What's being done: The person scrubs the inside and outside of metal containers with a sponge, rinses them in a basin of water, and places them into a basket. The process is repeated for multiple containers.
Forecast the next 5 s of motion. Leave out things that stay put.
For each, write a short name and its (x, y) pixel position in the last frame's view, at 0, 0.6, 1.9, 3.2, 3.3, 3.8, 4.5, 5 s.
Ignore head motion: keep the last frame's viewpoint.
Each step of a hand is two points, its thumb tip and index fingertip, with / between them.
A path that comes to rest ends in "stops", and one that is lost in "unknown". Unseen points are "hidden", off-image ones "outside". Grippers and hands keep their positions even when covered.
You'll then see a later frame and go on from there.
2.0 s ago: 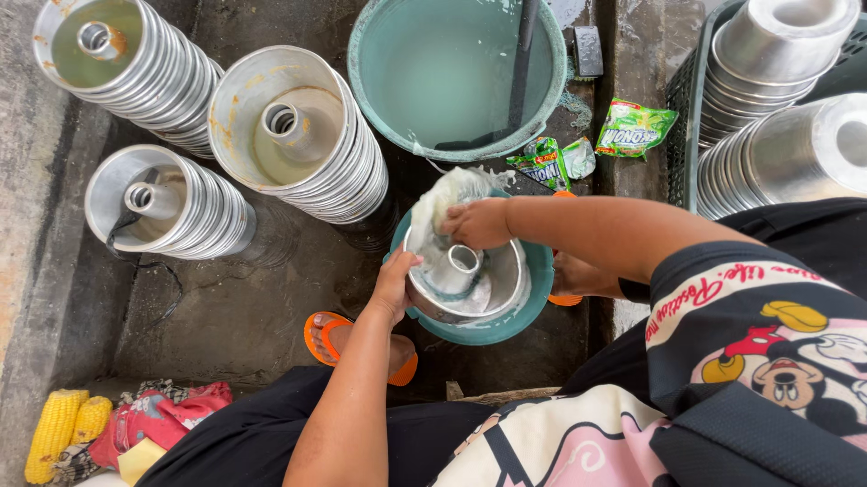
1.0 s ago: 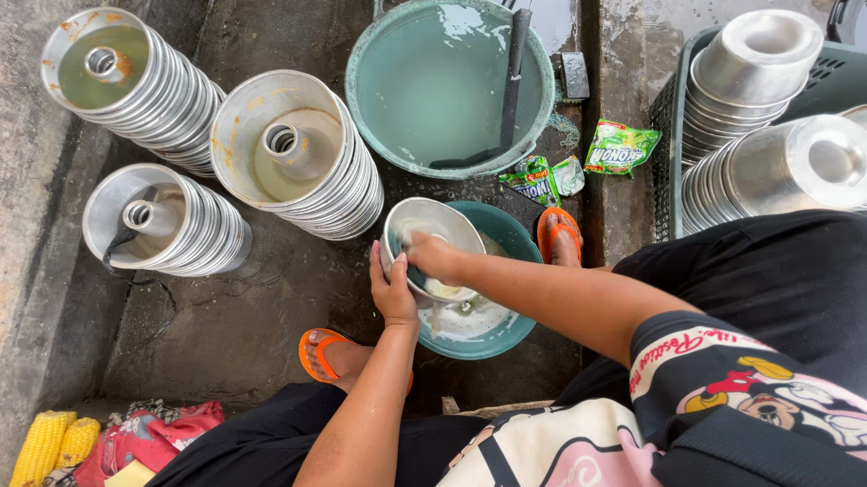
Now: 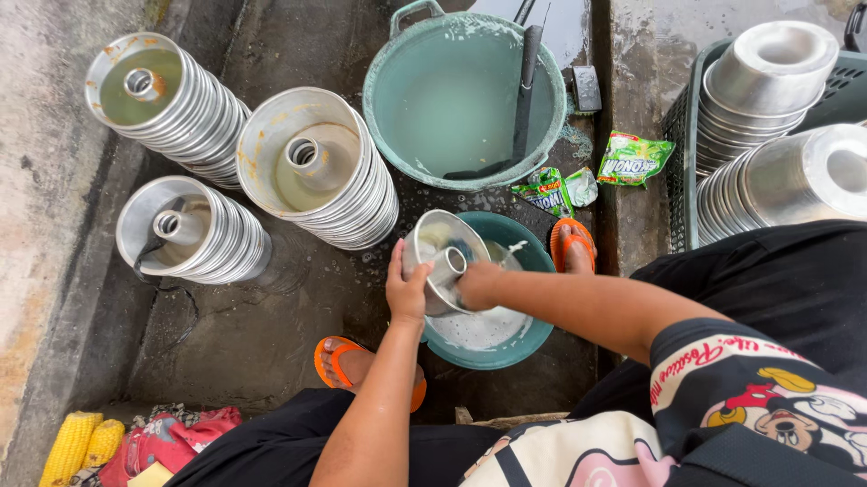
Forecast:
aluminium tube cake pan: (446, 261) (452, 252) (426, 247) (474, 282) (476, 277) (476, 272) (435, 224) (441, 147)
green scouring sponge: (459, 253) hidden (484, 249) (472, 205) (481, 200) (494, 206) (503, 275) (506, 289)
left hand: (427, 264)/(404, 240) (405, 257)/(389, 240) (397, 240)/(401, 226) (461, 258)/(467, 245) (461, 252)/(470, 243) (471, 246)/(476, 253) (372, 225)/(391, 215) (402, 187)/(407, 178)
right hand: (467, 298)/(466, 293) (482, 205)/(463, 220) (473, 257)/(485, 251) (477, 214)/(465, 209) (485, 207)/(475, 205) (506, 217)/(501, 211) (490, 268)/(486, 266) (499, 130)/(491, 129)

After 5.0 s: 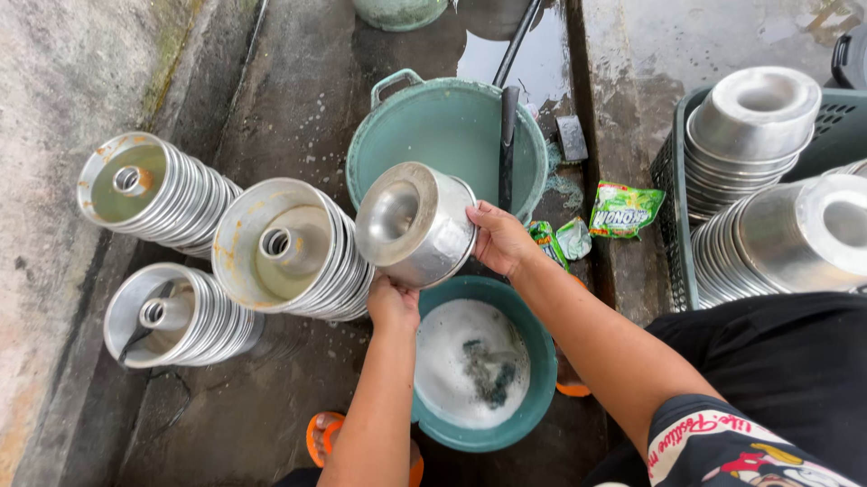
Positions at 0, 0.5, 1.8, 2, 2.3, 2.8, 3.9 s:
aluminium tube cake pan: (415, 225) (437, 192) (434, 213) (439, 215) (451, 206) (442, 204) (451, 215)
left hand: (378, 266)/(385, 253) (420, 201)/(388, 208) (415, 225)/(422, 236) (423, 224)/(410, 231) (432, 206)/(405, 207) (439, 213)/(410, 183) (436, 205)/(407, 197)
right hand: (470, 208)/(462, 206) (447, 236)/(440, 232) (423, 243)/(431, 243) (444, 240)/(453, 224) (429, 228)/(427, 225) (441, 206)/(436, 202) (438, 227)/(443, 211)

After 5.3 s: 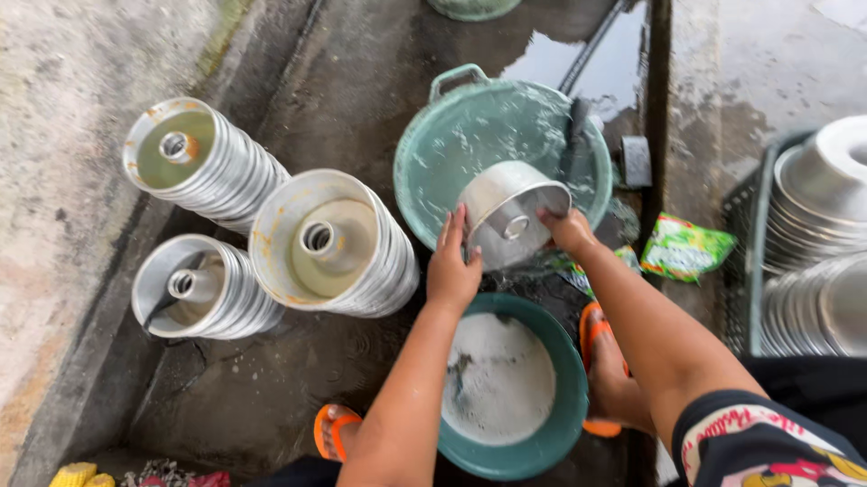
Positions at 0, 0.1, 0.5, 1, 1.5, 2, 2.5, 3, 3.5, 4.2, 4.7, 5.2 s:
aluminium tube cake pan: (513, 214) (546, 208) (665, 228) (665, 155) (714, 190) outside outside stops
green scouring sponge: (461, 375) (461, 375) (461, 375) (461, 375) (461, 375) (461, 375) (461, 375) (461, 375) (494, 394) (465, 381) (495, 387) (530, 394)
aluminium tube cake pan: (317, 239) (317, 239) (317, 239) (317, 239) (317, 239) (317, 239) (317, 239) (317, 239) (317, 239) (327, 237) (325, 230) (263, 215)
left hand: (480, 250)/(466, 201) (509, 271)/(498, 216) (555, 317)/(566, 280) (513, 193)/(523, 192) (603, 172)/(620, 142) (593, 198)/(593, 182) (521, 225)/(524, 215) (399, 278)/(405, 258) (316, 293)/(268, 268) (288, 287)/(272, 289) (282, 283)/(284, 280) (242, 287)/(251, 268)
right hand: (542, 211)/(540, 213) (569, 211)/(567, 204) (689, 227)/(681, 213) (742, 162)/(742, 100) (846, 160)/(758, 158) outside outside (531, 370)/(499, 351) (498, 384)/(490, 373) (473, 420)/(459, 400) (519, 441)/(515, 422) (546, 459)/(517, 432)

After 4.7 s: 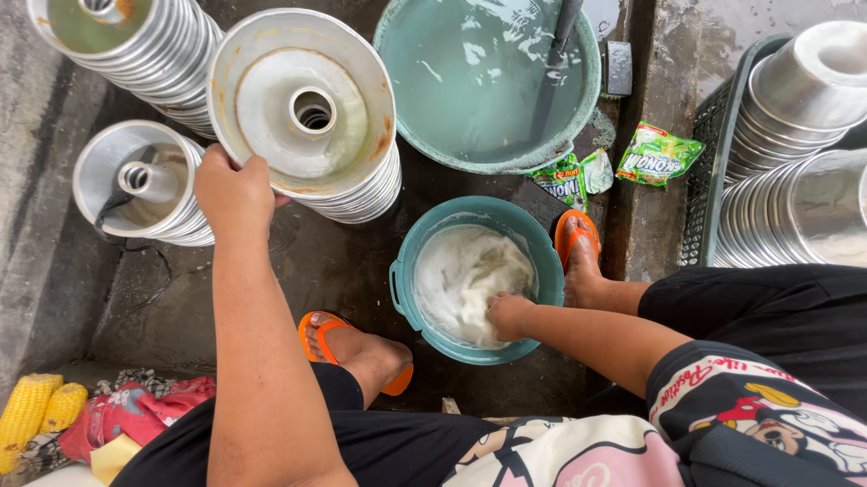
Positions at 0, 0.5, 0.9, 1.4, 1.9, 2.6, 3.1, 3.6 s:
green scouring sponge: (474, 293) (508, 296) (500, 290) hidden hidden (487, 304) hidden hidden
aluminium tube cake pan: (303, 104) (229, 74) (204, 87) (221, 93) (231, 96) (251, 110) stops
small teal plastic basin: (478, 280) (478, 280) (473, 269) (463, 245) (455, 234) (473, 278) (458, 253) (473, 250)
left hand: (257, 161)/(258, 158) (212, 155)/(219, 141) (182, 166)/(196, 144) (189, 162)/(209, 142) (198, 156)/(215, 144) (210, 150)/(230, 140) (213, 156)/(226, 144) (221, 159)/(180, 152)
right hand: (496, 338)/(491, 324) (521, 352)/(494, 331) (516, 335)/(499, 334) (495, 273)/(485, 255) (483, 232)/(472, 217) (522, 346)/(511, 344) (481, 242)/(476, 228) (481, 259)/(482, 245)

